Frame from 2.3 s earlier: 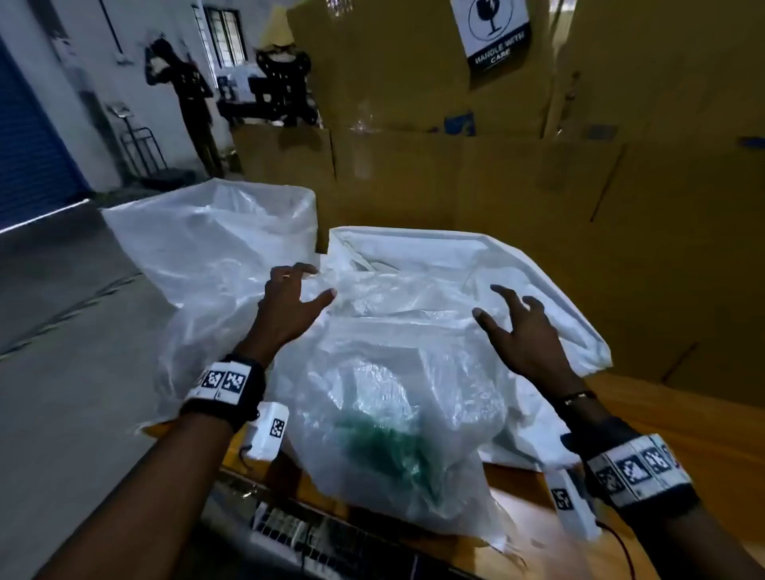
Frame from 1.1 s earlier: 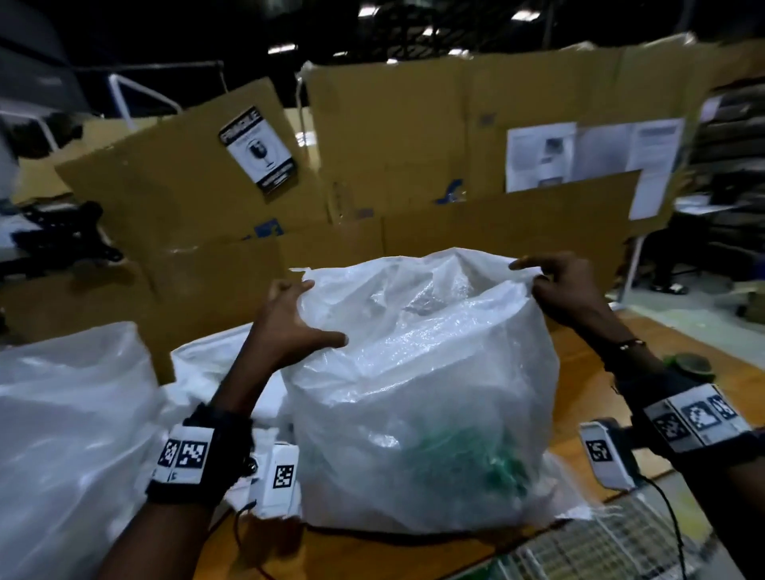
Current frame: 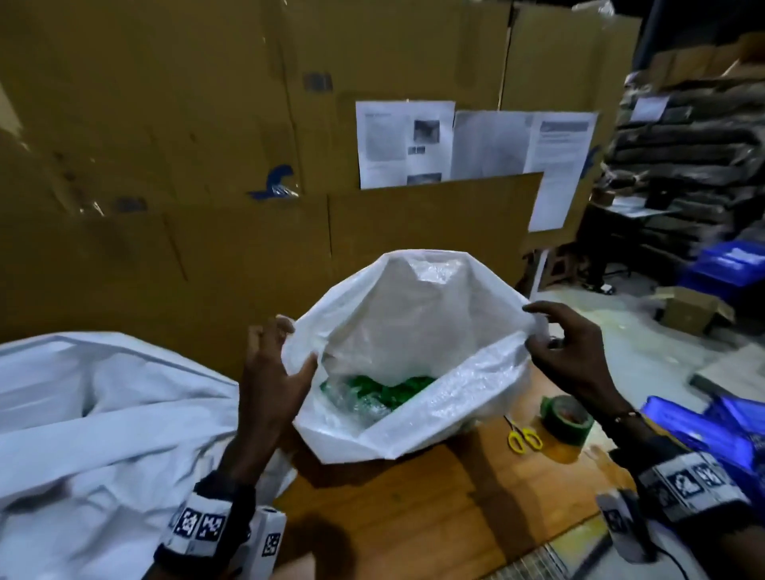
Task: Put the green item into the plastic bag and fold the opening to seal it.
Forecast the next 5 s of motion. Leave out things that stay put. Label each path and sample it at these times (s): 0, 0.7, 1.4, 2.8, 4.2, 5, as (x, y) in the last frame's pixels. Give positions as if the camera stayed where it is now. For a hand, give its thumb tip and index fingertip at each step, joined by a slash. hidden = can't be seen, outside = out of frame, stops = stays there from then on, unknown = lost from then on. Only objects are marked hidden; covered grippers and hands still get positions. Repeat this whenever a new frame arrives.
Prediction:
translucent plastic bag with green contents: (409, 356) (445, 460) (427, 505) (395, 434) stops
left hand: (317, 357)/(296, 333) (288, 500)/(310, 431) outside/(352, 554) (388, 531)/(361, 491) (380, 514)/(347, 473) (439, 508)/(406, 468)
right hand: (532, 340)/(527, 313) (585, 436)/(563, 399) (542, 577)/(514, 532) (459, 496)/(451, 452) (407, 507)/(408, 452) (472, 494)/(465, 444)

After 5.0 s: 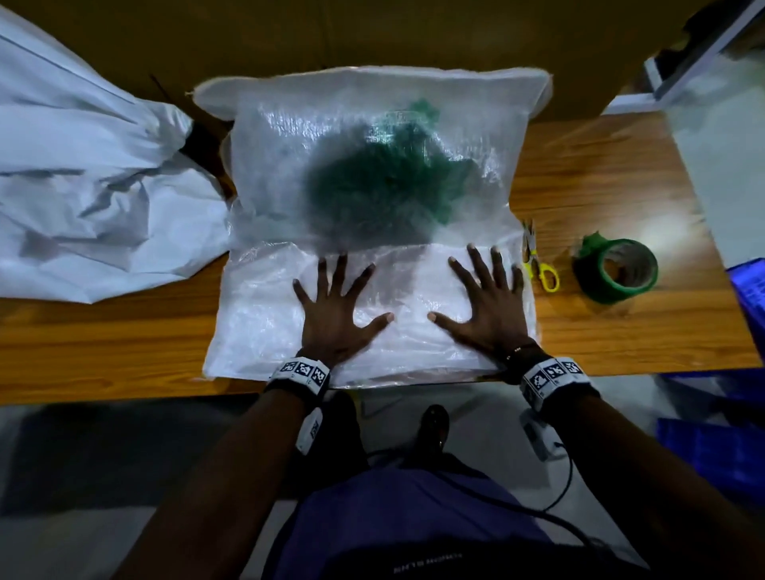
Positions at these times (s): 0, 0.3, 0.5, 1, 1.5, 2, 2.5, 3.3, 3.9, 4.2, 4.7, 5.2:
left hand: (390, 316)/(370, 266) (387, 316)/(366, 267) (336, 325)/(314, 276) (317, 336)/(297, 290) (326, 321)/(311, 281) (306, 342)/(306, 323) (313, 384)/(314, 380) (255, 367)/(250, 366) (229, 382)/(241, 375) (230, 381)/(237, 368) (231, 371)/(237, 358) (323, 373)/(321, 375)
right hand: (433, 315)/(455, 260) (431, 313)/(451, 259) (400, 328)/(424, 268) (403, 338)/(426, 280) (432, 321)/(443, 282) (438, 333)/(440, 306) (383, 394)/(382, 371) (362, 380)/(372, 370) (370, 369)/(372, 370) (372, 380)/(376, 368) (377, 378)/(380, 371) (377, 389)/(382, 374)

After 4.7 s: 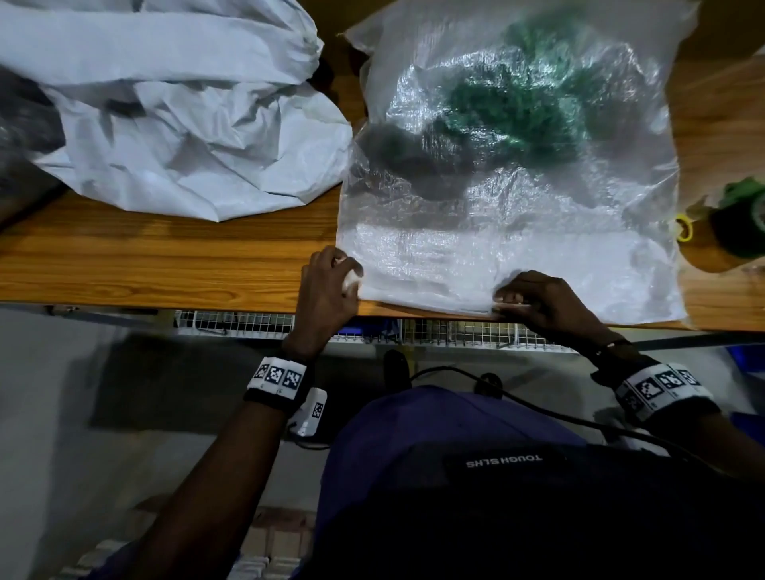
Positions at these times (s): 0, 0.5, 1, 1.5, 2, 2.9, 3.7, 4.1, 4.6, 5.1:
left hand: (350, 291)/(356, 278) (444, 298)/(436, 302) (468, 297)/(458, 294) (537, 302)/(532, 303) (541, 304)/(527, 294) (505, 312)/(512, 299) (508, 288)/(476, 250) (509, 287)/(477, 258) (411, 289)/(408, 274) (408, 282)/(383, 262)
right hand: (498, 307)/(499, 302) (497, 318)/(499, 307) (526, 309)/(531, 302) (574, 318)/(583, 309) (640, 316)/(659, 311) (653, 322)/(643, 305) (648, 290)/(668, 282) (514, 282)/(512, 282) (496, 276)/(505, 282) (474, 276)/(484, 276)

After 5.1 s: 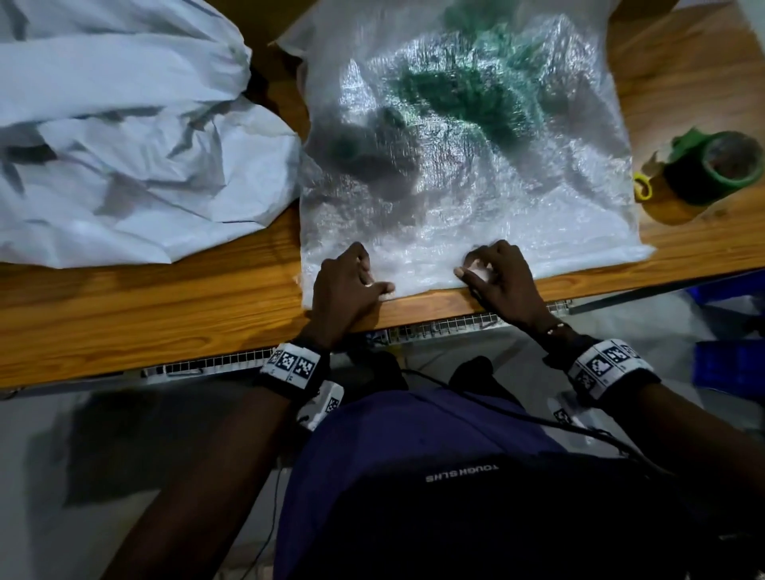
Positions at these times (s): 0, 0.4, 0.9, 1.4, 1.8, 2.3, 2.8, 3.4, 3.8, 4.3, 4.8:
left hand: (392, 290)/(362, 274) (359, 295)/(346, 292) (326, 295)/(319, 287) (325, 290)/(316, 290) (325, 306)/(320, 293) (319, 270)/(312, 260) (367, 306)/(371, 262) (346, 292)/(353, 261) (438, 279)/(436, 256) (478, 274)/(484, 255) (493, 264)/(482, 256)
right hand: (458, 272)/(467, 269) (444, 279)/(455, 271) (446, 280)/(449, 275) (446, 277)/(447, 273) (447, 292)/(442, 276) (440, 262)/(456, 249) (441, 260)/(464, 246) (468, 296)/(458, 250) (512, 289)/(501, 247) (589, 272)/(569, 235) (593, 247)/(581, 238)

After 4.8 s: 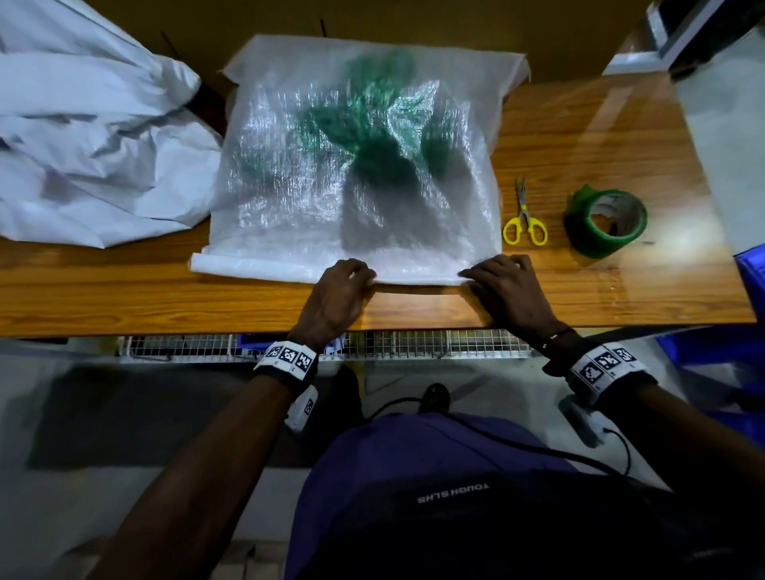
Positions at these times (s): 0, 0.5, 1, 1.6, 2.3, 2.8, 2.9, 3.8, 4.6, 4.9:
left hand: (373, 285)/(370, 277) (381, 273)/(386, 270) (333, 274)/(348, 265) (277, 264)/(288, 255) (250, 277)/(268, 255) (272, 284)/(290, 267) (274, 281)/(290, 266) (347, 276)/(352, 258) (362, 251)/(358, 220) (325, 268)/(342, 241)
right hand: (470, 282)/(465, 273) (458, 287)/(445, 263) (440, 294)/(438, 258) (310, 296)/(313, 253) (312, 306)/(318, 257) (378, 307)/(381, 255) (383, 307)/(388, 255) (462, 292)/(454, 253) (462, 259)/(453, 253) (457, 264)/(451, 251)

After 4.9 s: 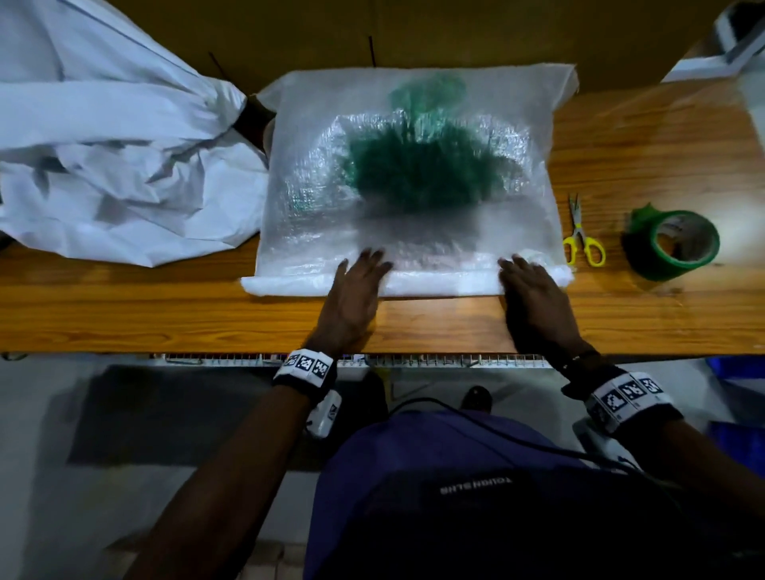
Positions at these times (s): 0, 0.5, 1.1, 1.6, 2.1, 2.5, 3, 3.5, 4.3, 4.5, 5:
left hand: (373, 289)/(390, 262) (322, 284)/(338, 271) (366, 269)/(365, 233) (366, 268)/(371, 235) (367, 269)/(372, 235) (369, 284)/(378, 272) (388, 280)/(377, 261) (374, 261)/(374, 262) (323, 282)/(329, 253) (320, 279)/(330, 250) (314, 283)/(321, 252)
right hand: (510, 287)/(502, 272) (499, 307)/(478, 273) (477, 266)/(466, 233) (480, 267)/(464, 235) (478, 268)/(461, 238) (477, 279)/(462, 261) (453, 269)/(460, 272) (419, 275)/(411, 254) (360, 295)/(364, 253) (362, 298)/(366, 252) (423, 292)/(429, 245)

